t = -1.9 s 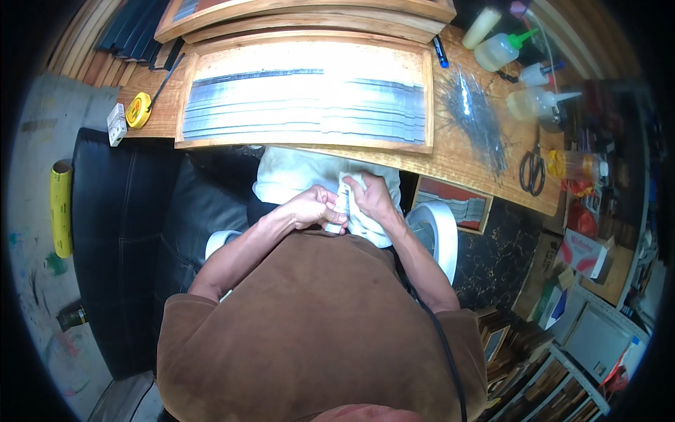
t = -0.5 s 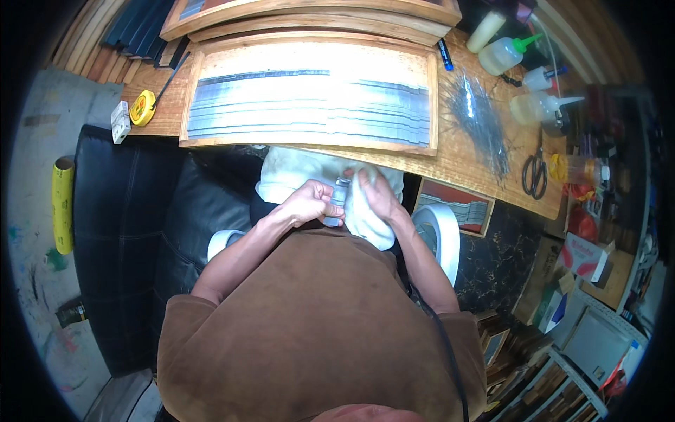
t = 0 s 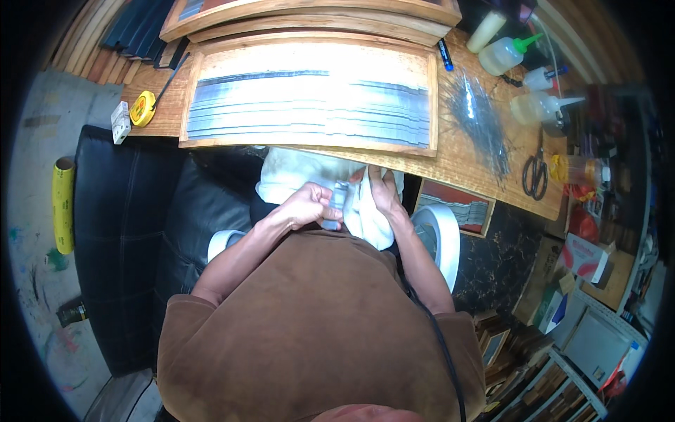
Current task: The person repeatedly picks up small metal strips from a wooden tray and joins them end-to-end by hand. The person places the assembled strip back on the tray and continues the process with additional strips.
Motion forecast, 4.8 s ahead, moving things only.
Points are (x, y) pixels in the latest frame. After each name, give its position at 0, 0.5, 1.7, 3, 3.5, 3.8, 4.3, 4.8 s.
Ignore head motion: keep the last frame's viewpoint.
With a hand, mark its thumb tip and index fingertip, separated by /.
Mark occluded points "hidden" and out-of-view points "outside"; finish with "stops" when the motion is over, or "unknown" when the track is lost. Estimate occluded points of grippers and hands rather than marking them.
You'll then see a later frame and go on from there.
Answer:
bundle of thin metal strips: (335, 205) (336, 202) (319, 171) (310, 176) (344, 196) (352, 195) (349, 189) (363, 167)
white wiping rag: (366, 216) (366, 216) (342, 207) (354, 217) (380, 210) stops
left hand: (343, 217)/(343, 212) (341, 214)/(344, 207) (325, 171)/(330, 170) (309, 170)/(316, 171) (347, 191)/(358, 193) (359, 193)/(363, 194) (357, 192)/(359, 189) (374, 169)/(388, 159)
right hand: (361, 166)/(354, 170) (364, 161)/(355, 169) (339, 194)/(337, 170) (348, 200)/(347, 179) (343, 236)/(343, 227) (336, 233)/(339, 223) (347, 228)/(355, 209) (370, 168)/(368, 154)

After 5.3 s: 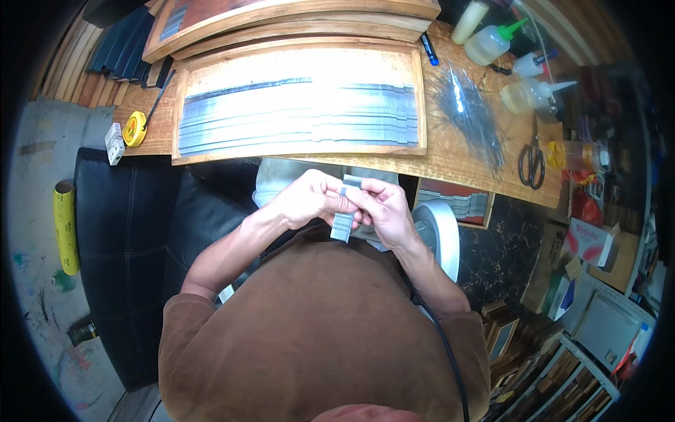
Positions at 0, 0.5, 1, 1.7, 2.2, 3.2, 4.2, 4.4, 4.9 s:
bundle of thin metal strips: (345, 211) (339, 198) (347, 167) (346, 204) (310, 210) (300, 218) (321, 200) (323, 168) (323, 172)
left hand: (355, 206)/(363, 205) (347, 200)/(363, 192) (360, 172)/(376, 161) (357, 192)/(361, 196) (321, 207)/(329, 202) (315, 216)/(318, 212) (321, 195)/(341, 185) (330, 173)/(353, 155) (330, 174)/(350, 160)
right hand: (350, 187)/(345, 194) (349, 197)/(347, 182) (358, 169)/(355, 157) (352, 174)/(346, 183) (317, 206)/(315, 199) (309, 217)/(305, 206) (325, 201)/(316, 182) (331, 174)/(324, 158) (329, 173)/(325, 159)

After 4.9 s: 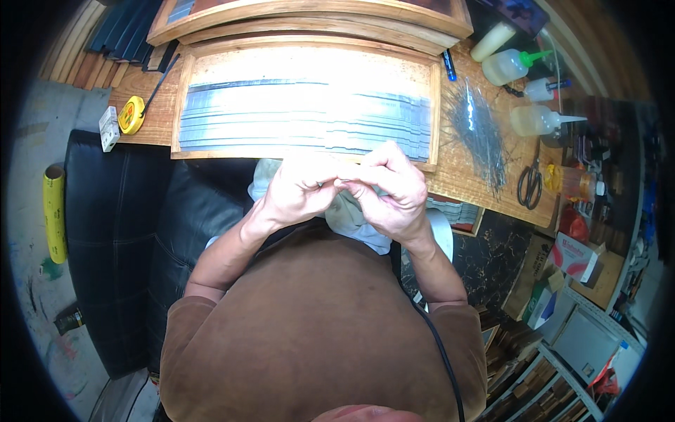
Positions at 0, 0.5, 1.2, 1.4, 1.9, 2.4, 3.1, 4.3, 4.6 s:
bundle of thin metal strips: (334, 181) (318, 210) (308, 209) (308, 211) (307, 211) (303, 214) (305, 214) (307, 210) (309, 209)
left hand: (340, 182)/(362, 171) (323, 209)/(346, 198) (321, 207)/(324, 210) (320, 208)/(322, 212) (316, 208)/(320, 210) (316, 212)/(322, 208) (320, 215)/(325, 206) (319, 214)/(322, 203) (318, 213)/(323, 200)
right hand: (341, 183)/(339, 170) (319, 219)/(319, 195) (317, 212)/(315, 199) (316, 213)/(314, 200) (314, 214)/(310, 201) (310, 215)/(308, 201) (316, 217)/(313, 205) (322, 211)/(322, 205) (326, 208)/(329, 203)

